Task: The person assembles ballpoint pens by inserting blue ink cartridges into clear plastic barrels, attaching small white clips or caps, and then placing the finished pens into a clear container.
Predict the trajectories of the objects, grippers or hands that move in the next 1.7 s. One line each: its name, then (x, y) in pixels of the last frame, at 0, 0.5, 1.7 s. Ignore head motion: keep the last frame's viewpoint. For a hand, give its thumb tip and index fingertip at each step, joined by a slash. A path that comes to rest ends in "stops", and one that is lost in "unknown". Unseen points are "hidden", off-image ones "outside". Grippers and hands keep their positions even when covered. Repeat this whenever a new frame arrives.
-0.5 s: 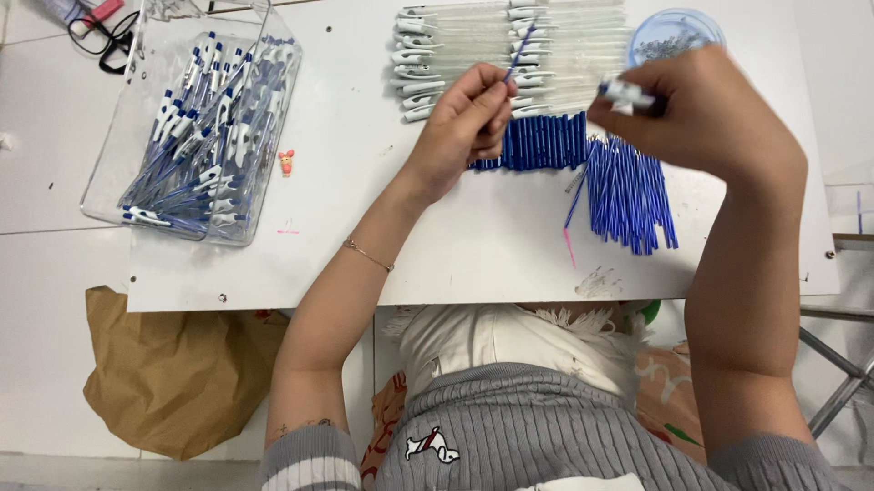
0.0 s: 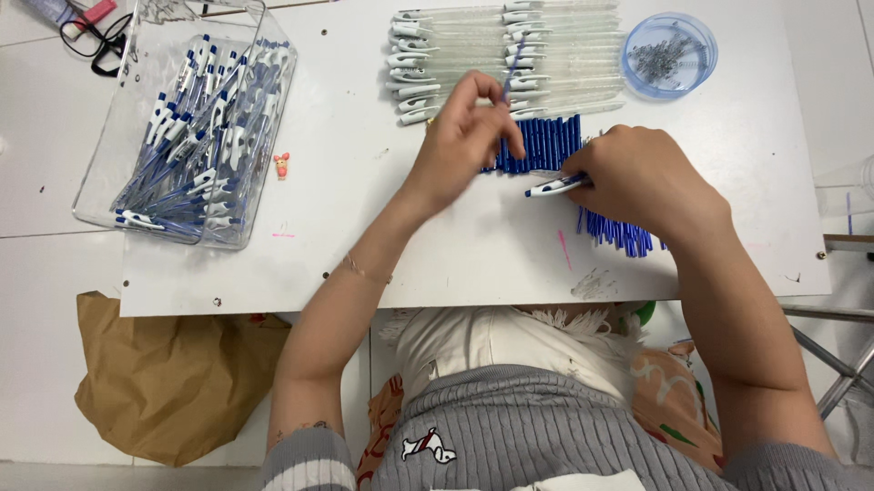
assembled pen with white clip: (560, 184) (678, 38) (488, 48)
left hand: (506, 109)/(503, 114) (577, 202)/(582, 200) (223, 157)/(151, 105)
right hand: (585, 190)/(583, 191) (686, 56)/(703, 68) (502, 56)/(468, 32)

